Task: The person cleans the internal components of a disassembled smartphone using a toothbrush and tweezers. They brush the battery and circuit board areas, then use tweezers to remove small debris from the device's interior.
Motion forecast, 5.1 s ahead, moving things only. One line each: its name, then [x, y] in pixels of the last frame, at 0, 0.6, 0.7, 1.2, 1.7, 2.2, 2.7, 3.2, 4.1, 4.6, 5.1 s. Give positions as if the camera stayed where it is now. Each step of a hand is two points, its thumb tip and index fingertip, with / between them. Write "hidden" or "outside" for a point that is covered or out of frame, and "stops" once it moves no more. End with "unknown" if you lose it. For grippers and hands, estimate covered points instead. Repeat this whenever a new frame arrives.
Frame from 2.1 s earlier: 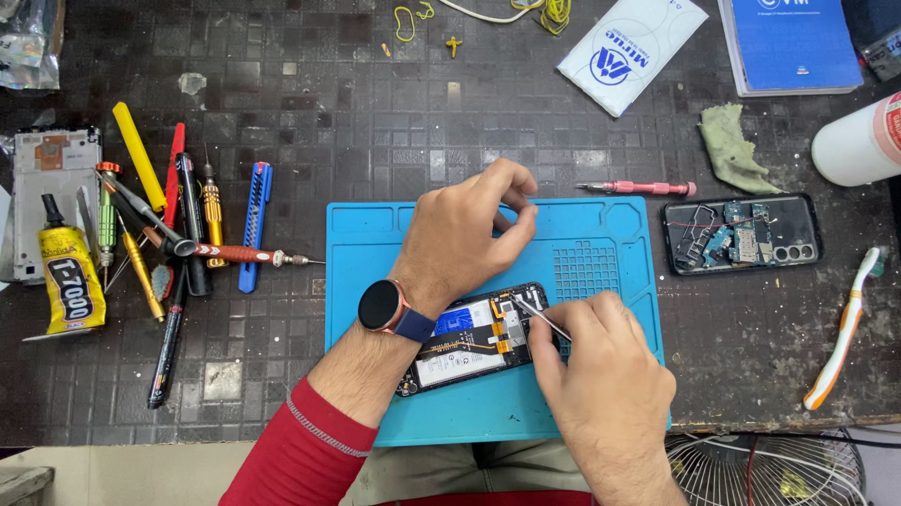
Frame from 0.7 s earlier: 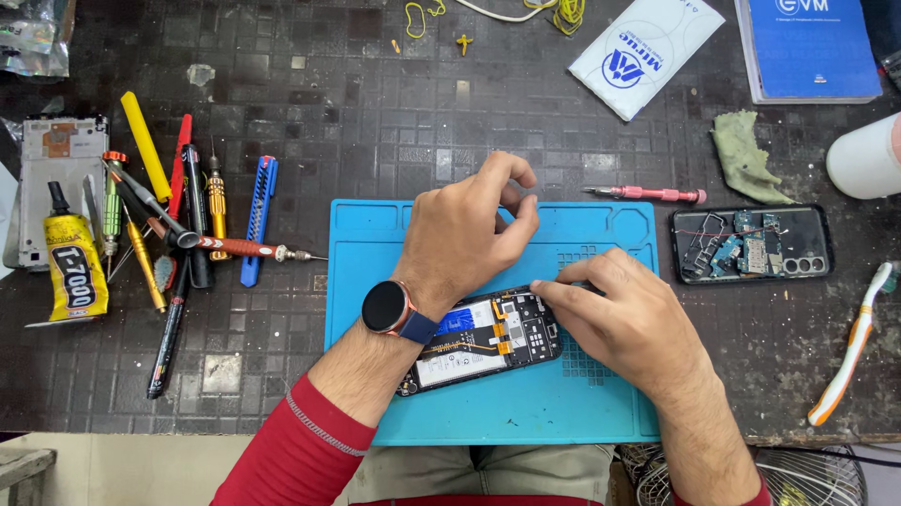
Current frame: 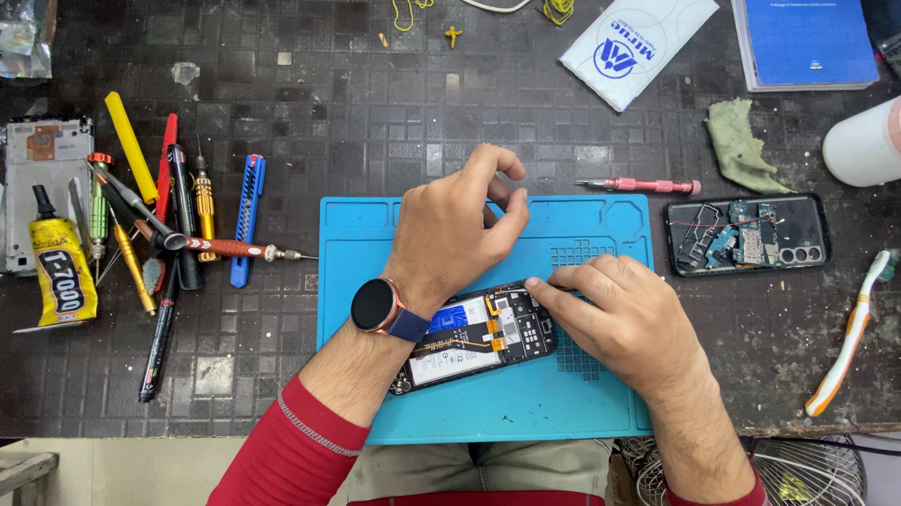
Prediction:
opened black smartphone with exposed battery: [470, 337] [470, 337] [470, 337] [470, 337] [470, 337] [470, 337] [470, 337] [470, 337] [470, 337] [465, 340] [482, 360]
metal tweezers: hidden hidden hidden hidden hidden hidden hidden [542, 286] [574, 276] [646, 271] [738, 215]
left hand: [520, 194]/[512, 172] [520, 195]/[513, 172] [520, 196]/[513, 172] [520, 197]/[511, 172] [520, 198]/[511, 173] [522, 198]/[514, 176] [523, 198]/[514, 174] [525, 200]/[516, 175] [544, 274]/[535, 212] [473, 398]/[440, 309] [481, 398]/[470, 355]
right hand: [546, 302]/[533, 286] [551, 307]/[535, 283] [550, 306]/[535, 284] [547, 305]/[536, 284] [549, 307]/[536, 284] [547, 303]/[539, 285] [545, 302]/[541, 284] [553, 296]/[545, 278] [577, 282]/[588, 266] [626, 265]/[665, 267] [774, 243]/[778, 233]

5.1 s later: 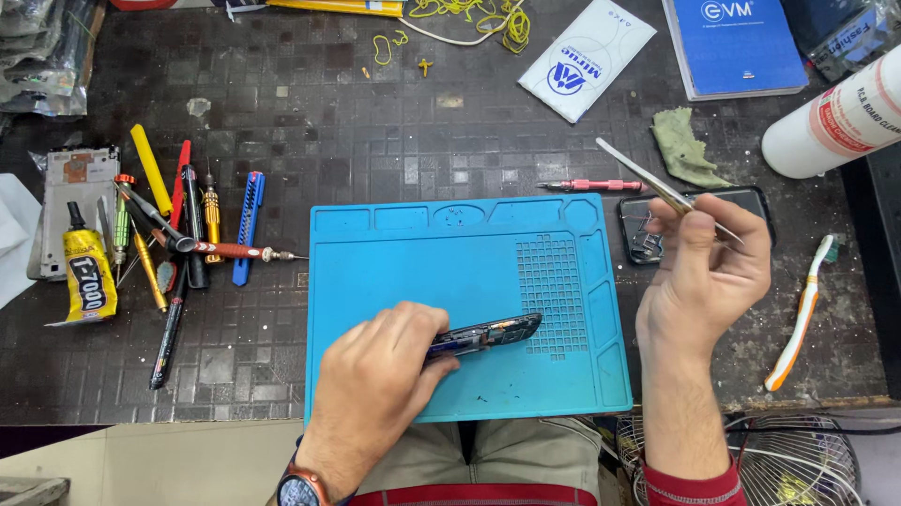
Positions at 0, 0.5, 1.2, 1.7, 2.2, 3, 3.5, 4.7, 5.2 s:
opened black smartphone with exposed battery: [459, 340] [463, 315] [461, 323] stops
metal tweezers: [667, 191] [706, 183] [735, 197] [622, 313] [626, 338] [623, 326] [616, 310] [601, 320] [596, 319]
left hand: [453, 366]/[439, 324] [466, 336]/[450, 290] [467, 330]/[453, 305] stops
right hand: [697, 212]/[704, 205] [711, 216]/[696, 221] [710, 231]/[681, 232] [577, 319]/[598, 299] [575, 337]/[590, 318] [577, 326]/[584, 312] [575, 318]/[569, 309] [572, 327]/[567, 310] [560, 328]/[553, 314]

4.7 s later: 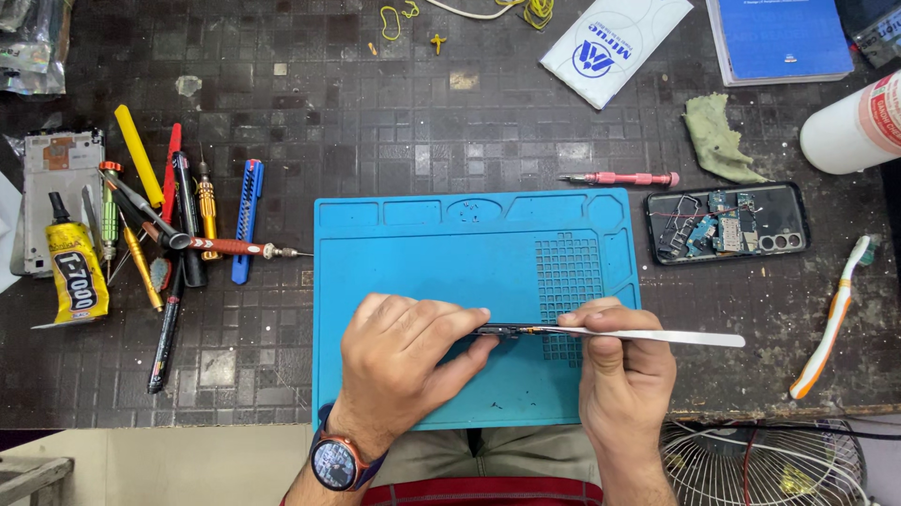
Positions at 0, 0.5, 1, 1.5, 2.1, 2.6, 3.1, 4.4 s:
opened black smartphone with exposed battery: [481, 330] [483, 331] [484, 332] [483, 333] [483, 333] [484, 334] [485, 336] [492, 347]
metal tweezers: [631, 335] [624, 334] [620, 332] [618, 331] [612, 329] [615, 326] [617, 325] [661, 310]
left hand: [490, 338]/[478, 319] [490, 338]/[476, 318] [490, 339]/[476, 321] [490, 338]/[477, 323] [490, 338]/[477, 323] [491, 338]/[479, 323] [493, 341]/[481, 326] [492, 361]/[481, 349]
right hand: [598, 341]/[593, 322] [585, 342]/[577, 326] [580, 343]/[574, 329] [577, 342]/[572, 328] [568, 343]/[563, 330] [577, 340]/[570, 326] [580, 341]/[574, 328] [648, 322]/[632, 311]

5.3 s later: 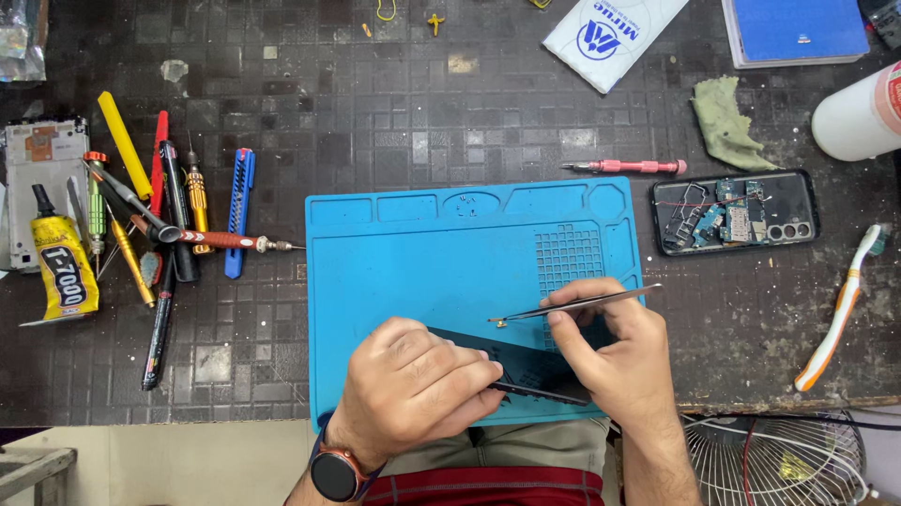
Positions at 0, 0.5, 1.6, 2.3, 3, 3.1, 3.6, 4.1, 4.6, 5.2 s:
metal tweezers: [577, 302] [577, 304] [573, 304] [807, 284] [786, 286] [789, 287] [809, 280] [839, 300] [624, 457] [513, 449]
tiny gold flex-cable piece: [498, 323] [497, 322] [496, 322] [703, 240] [696, 244] stops
right hand: [553, 317]/[558, 297] [552, 320]/[555, 301] [546, 317]/[548, 303] [759, 274]/[778, 269] [747, 268]/[759, 259] [755, 269]/[777, 260] [775, 266]/[793, 264] [808, 288]/[826, 285] [618, 401]/[626, 397] [496, 440]/[510, 420]

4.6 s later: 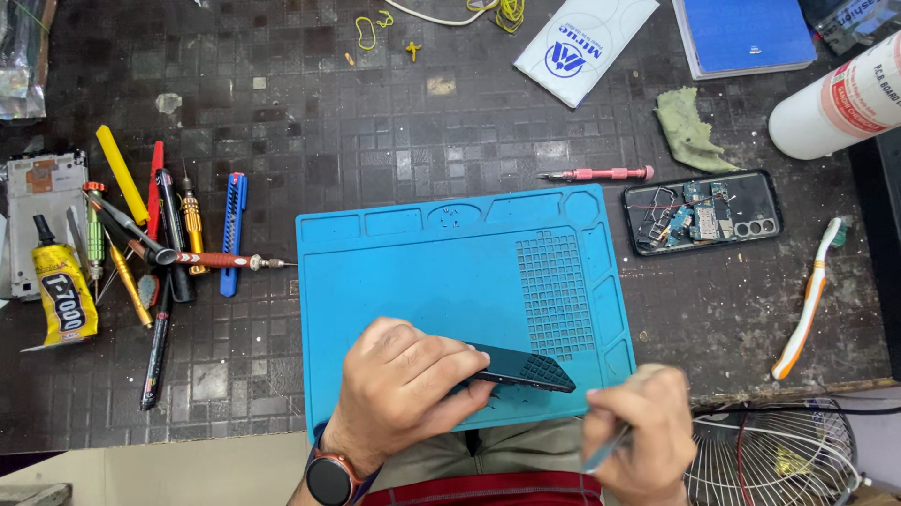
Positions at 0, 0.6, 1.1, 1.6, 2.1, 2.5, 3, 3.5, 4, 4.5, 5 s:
opened black smartphone with exposed battery: [483, 363] [482, 364] [468, 328] [472, 317] [469, 319] [457, 310] [451, 302] [486, 270] [481, 288] [484, 305] [495, 300]
metal tweezers: [610, 444] [505, 447] [480, 468] [495, 459] [516, 456] [635, 249] [769, 157] [676, 191] [699, 173] [694, 167] [701, 127]
left hand: [486, 379]/[473, 360] [488, 374]/[479, 350] [479, 324]/[456, 304] [477, 305]/[462, 285] [478, 309]/[461, 293] [471, 298]/[459, 282] [451, 293]/[459, 249] [472, 255]/[493, 210] [475, 269]/[500, 232] [487, 289]/[505, 264] [485, 296]/[502, 261]
right hand: [601, 392]/[607, 386] [488, 439]/[501, 418] [468, 423]/[475, 413] [506, 426]/[483, 410] [498, 435]/[498, 405] [610, 199]/[623, 188] [702, 143]/[706, 147] [638, 222]/[614, 209] [668, 203]/[635, 194] [661, 192]/[628, 186] [713, 137]/[672, 152]

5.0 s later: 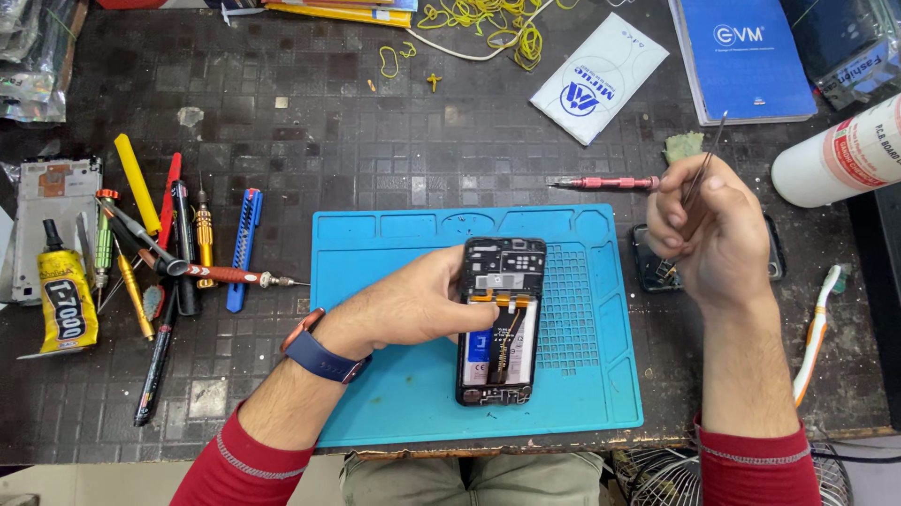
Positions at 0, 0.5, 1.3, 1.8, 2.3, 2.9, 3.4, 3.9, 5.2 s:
opened black smartphone with exposed battery: [500, 322] [469, 315] [417, 368] [438, 350] [448, 357] [446, 381] [442, 385] [441, 383] [440, 374]
metal tweezers: [703, 167] [706, 167] [701, 161] [699, 164] [710, 169] [709, 165] [709, 238] [583, 368] [547, 401]
left hand: [492, 316]/[508, 284] [460, 257]/[468, 277] [424, 311]/[400, 313] [432, 305]/[421, 315] [433, 325]/[427, 329] [435, 357]/[439, 338] [454, 384]/[452, 331] [448, 381]/[452, 329] [459, 407]/[464, 323]
right hand: [714, 177]/[674, 189] [723, 171]/[677, 196] [692, 173]/[669, 187] [700, 169]/[668, 189] [713, 166]/[680, 181] [689, 172]/[672, 163] [666, 243]/[693, 238] [545, 357]/[590, 353] [521, 380]/[549, 398]

